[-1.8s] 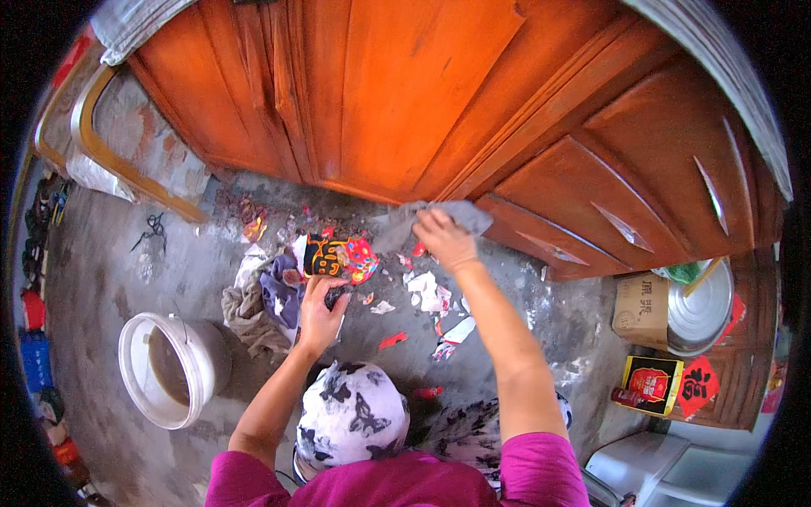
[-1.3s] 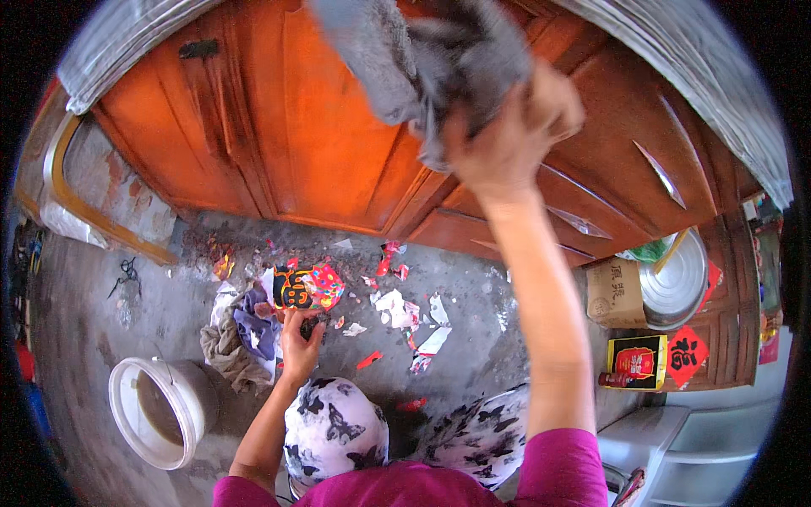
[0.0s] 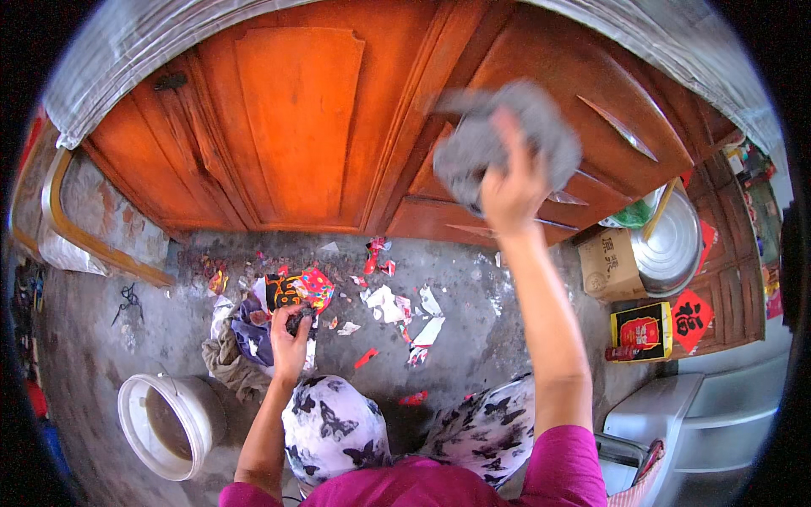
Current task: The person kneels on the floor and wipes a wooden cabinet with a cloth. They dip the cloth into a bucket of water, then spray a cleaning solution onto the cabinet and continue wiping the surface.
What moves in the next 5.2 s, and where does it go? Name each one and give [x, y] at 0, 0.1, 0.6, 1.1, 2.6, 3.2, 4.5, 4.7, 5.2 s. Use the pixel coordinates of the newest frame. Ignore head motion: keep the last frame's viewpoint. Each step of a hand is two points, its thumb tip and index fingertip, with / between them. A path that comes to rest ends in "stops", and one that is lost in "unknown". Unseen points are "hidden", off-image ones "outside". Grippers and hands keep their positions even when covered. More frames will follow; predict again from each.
gray cleaning cloth: [501, 139] [514, 76] [409, 216] [400, 205] [433, 308] [502, 121] [576, 188] [367, 166] [614, 209]
steel wool scrubber: [299, 321] [301, 323] [302, 323] [322, 299] [402, 174] [353, 261] [214, 335] [153, 363] hidden
left hand: [306, 321]/[301, 310] [311, 321]/[307, 311] [313, 318]/[309, 308] [331, 296]/[326, 285] [398, 178]/[392, 177] [364, 257]/[359, 249] [199, 323]/[197, 309] [140, 361]/[136, 346] [135, 429]/[129, 425]
right hand: [485, 147]/[481, 117] [503, 93]/[506, 50] [426, 229]/[420, 222] [417, 227]/[402, 211] [444, 305]/[447, 277] [512, 139]/[534, 78] [565, 199]/[578, 192] [388, 181]/[387, 178] [606, 212]/[635, 205]

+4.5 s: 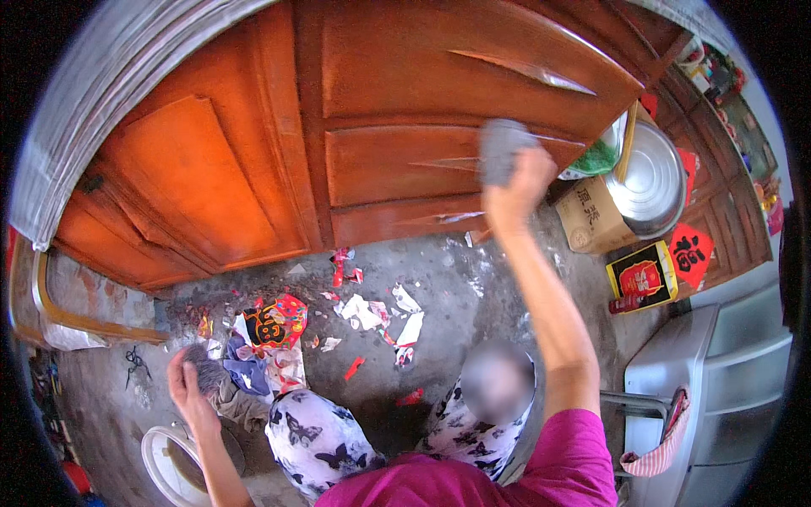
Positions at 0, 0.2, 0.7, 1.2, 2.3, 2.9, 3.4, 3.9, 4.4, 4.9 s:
gray cleaning cloth: [504, 150] [277, 191] [558, 161] [377, 164] [669, 32] [648, 46] [608, 49] outside outside [550, 25]
steel wool scrubber: [203, 370] [159, 406] hidden hidden hidden hidden hidden hidden hidden hidden
gray striped cover sheet: [108, 82] [108, 82] [108, 82] [108, 82] [108, 82] outside hidden hidden hidden hidden
left hand: [187, 362]/[185, 350] [147, 405]/[142, 394] [160, 474]/[155, 471] [184, 440]/[176, 436] [186, 339]/[171, 311] unknown
right hand: [496, 165]/[506, 153] [301, 198]/[297, 196] [552, 166]/[580, 150] [432, 150]/[433, 140] unknown

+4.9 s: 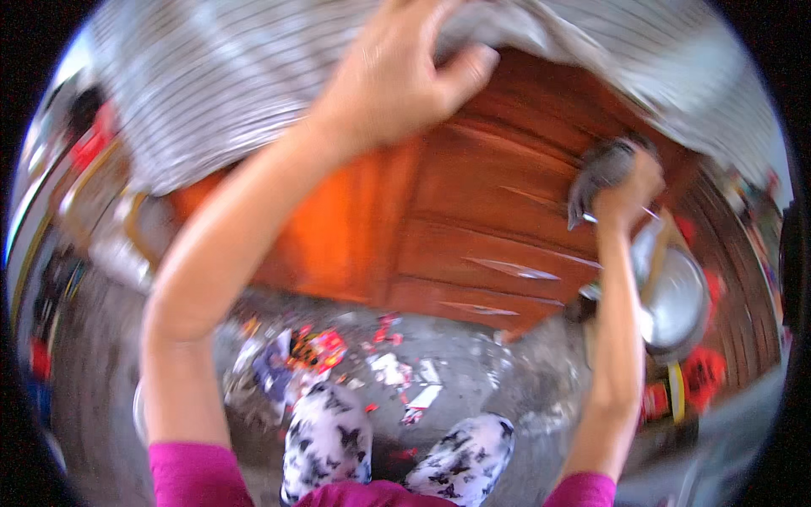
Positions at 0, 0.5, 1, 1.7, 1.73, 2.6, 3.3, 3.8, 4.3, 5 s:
gray cleaning cloth: [603, 174] [603, 196] [604, 194] [407, 310] [411, 313] [422, 293] [397, 298] [408, 307] [420, 304] [405, 372]
white spray bottle: hidden hidden hidden [357, 258] [364, 259] [455, 306] [435, 299] [467, 300] [531, 321] [560, 343]
gray striped cover sheet: [317, 57] [407, 91] stops
left hand: [469, 47]/outside [70, 429]/[72, 424] unknown
right hand: [632, 174]/[648, 151] [615, 168]/[651, 150] [621, 178]/[644, 162] [410, 327]/[412, 272] [423, 341]/[419, 278] [464, 277]/[494, 267] [448, 255]/[446, 249] [485, 258]/[485, 254] [556, 277]/[552, 276] [583, 309]/[584, 297]

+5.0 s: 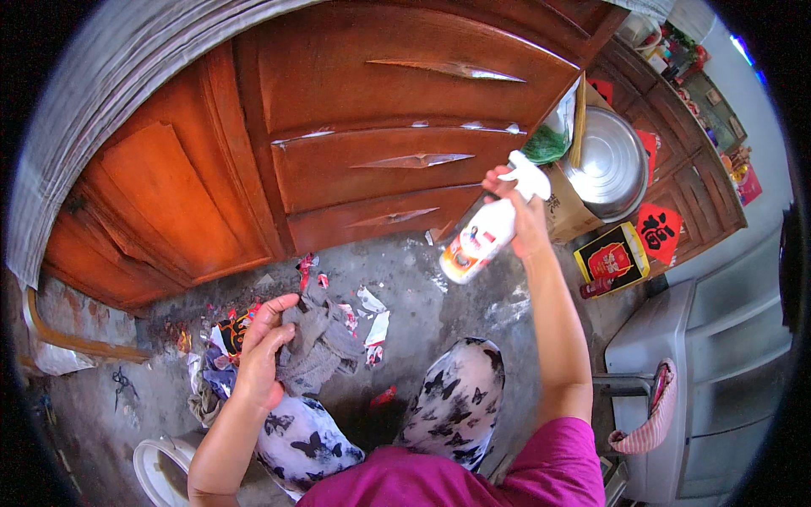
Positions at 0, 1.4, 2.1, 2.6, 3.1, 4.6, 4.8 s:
gray cleaning cloth: [317, 345] [320, 361] [310, 349] [317, 348] [312, 344] [277, 362] [276, 367]
white spray bottle: [487, 233] [401, 270] [374, 277] [454, 246] [382, 269] [251, 321] [249, 328]
left hand: [293, 332]/[296, 300] [309, 356]/[314, 322] [289, 347]/[292, 316] [292, 346]/[296, 314] [294, 346]/[296, 314] [277, 341]/[252, 313] [275, 347]/[250, 322]
right hand: [502, 184]/[497, 169] [433, 222]/[431, 212] [395, 237]/[394, 233] [479, 206]/[478, 204] [393, 226]/[392, 220] [338, 242]/[315, 224] [398, 222]/[398, 197]

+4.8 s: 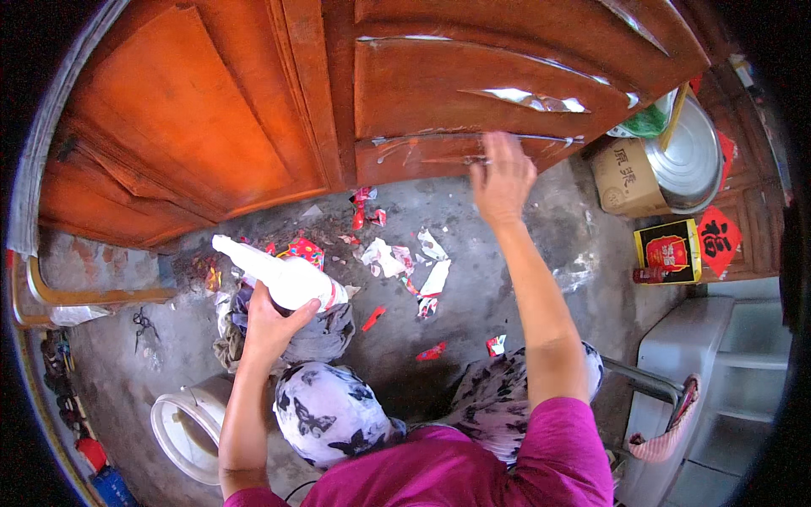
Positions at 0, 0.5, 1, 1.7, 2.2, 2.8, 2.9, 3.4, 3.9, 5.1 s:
gray cleaning cloth: [319, 335] [329, 330] [329, 327] [320, 332] [342, 345] [310, 339] [310, 339] [257, 324] [380, 346] [384, 347]
white spray bottle: [286, 278] [294, 277] [294, 273] [282, 287] [324, 310] [327, 306] [327, 306] [327, 306] [327, 306] hidden
left hand: [317, 301]/[288, 268] [318, 298]/[291, 266] [317, 295]/[291, 267] [313, 311]/[289, 275] [341, 327]/[330, 291] [291, 338]/[266, 299] [263, 334]/[237, 302] [158, 317]/[160, 286] [282, 300]/[288, 273] [326, 293]/[333, 272]
right hand: [477, 165]/[482, 136] [475, 180]/[487, 155] [380, 216]/[381, 182] [427, 176]/[419, 144] [499, 160]/[520, 137] [538, 151]/[552, 138] [562, 145]/[573, 139] [553, 140]/[572, 140] [535, 138]/[559, 136] [396, 97]/[434, 43]

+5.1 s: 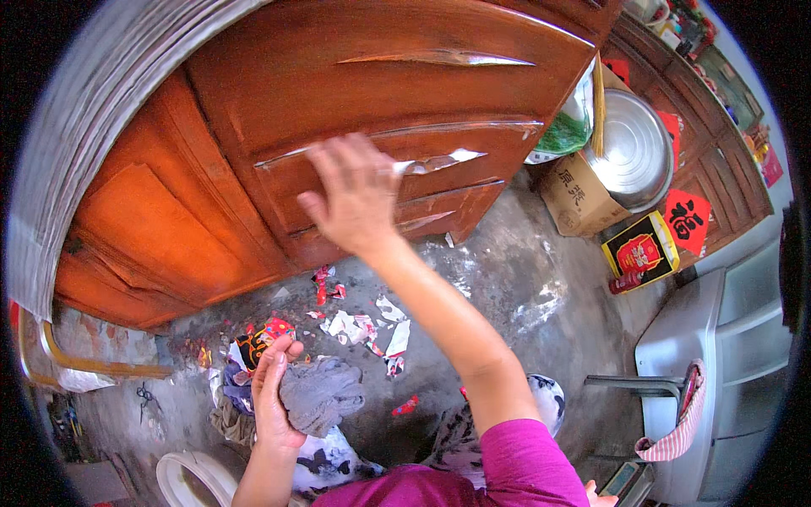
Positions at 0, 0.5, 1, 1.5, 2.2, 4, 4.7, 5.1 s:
gray cleaning cloth: [321, 393] [313, 402] [326, 400] [321, 404] [310, 411] [259, 369] [260, 353] [257, 356]
left hand: [276, 355]/[282, 339] [269, 363]/[278, 345] [283, 361]/[293, 344] [279, 365]/[290, 346] [267, 373]/[281, 355] [216, 363]/[238, 343] [193, 368]/[214, 346] [190, 371]/[210, 353]
right hand: [304, 194]/[320, 144] [485, 144]/[498, 122] [350, 215]/[362, 173] [382, 206]/[388, 176] [297, 262]/[286, 220] [340, 267]/[321, 236] [378, 271]/[389, 231] [391, 251]/[395, 222]

